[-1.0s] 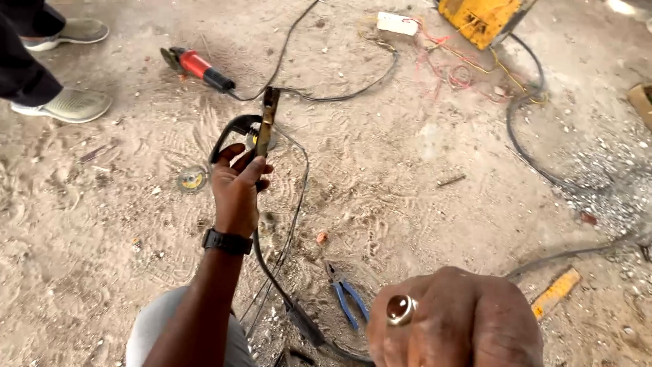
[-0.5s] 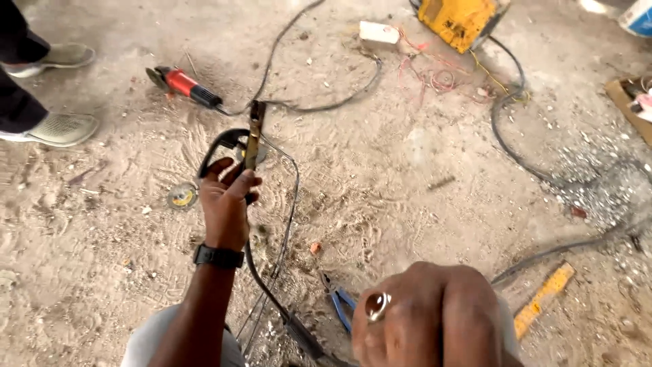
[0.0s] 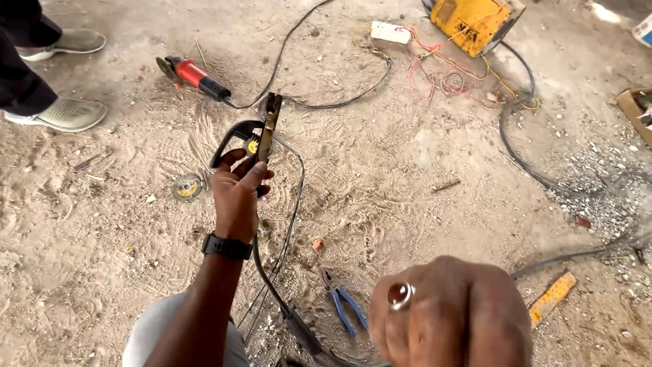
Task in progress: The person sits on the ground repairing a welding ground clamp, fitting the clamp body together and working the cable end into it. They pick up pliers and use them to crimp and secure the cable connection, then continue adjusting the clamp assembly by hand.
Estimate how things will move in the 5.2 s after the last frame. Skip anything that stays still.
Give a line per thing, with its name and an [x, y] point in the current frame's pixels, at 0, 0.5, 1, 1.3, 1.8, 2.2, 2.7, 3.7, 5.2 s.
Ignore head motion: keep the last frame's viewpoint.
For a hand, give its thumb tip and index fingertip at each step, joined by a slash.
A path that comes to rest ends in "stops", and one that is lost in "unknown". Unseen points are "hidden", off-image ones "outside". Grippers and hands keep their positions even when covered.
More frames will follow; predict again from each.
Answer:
brass welding clamp with black lever and cable: [266, 139] [269, 138] [270, 136] [272, 136] [282, 133] [282, 131] [274, 133] [270, 133] [310, 131]
small dark bolt: hidden hidden [383, 151] [370, 150] [340, 146] [331, 168] [329, 170] [307, 173] [311, 172]
left hand: [261, 165]/[249, 153] [263, 163]/[247, 152] [266, 161]/[253, 149] [267, 162]/[253, 150] [269, 169]/[259, 144] [264, 171]/[263, 137] [267, 168]/[257, 136] [253, 160]/[262, 145] [293, 175]/[293, 153]
right hand: [487, 352]/outside [473, 289]/[448, 316] [392, 165]/[390, 148] [382, 159]/[375, 147] [352, 149]/[347, 141] [334, 169]/[330, 158] [331, 163]/[326, 152] [315, 167]/[315, 164] [316, 169]/[313, 170]

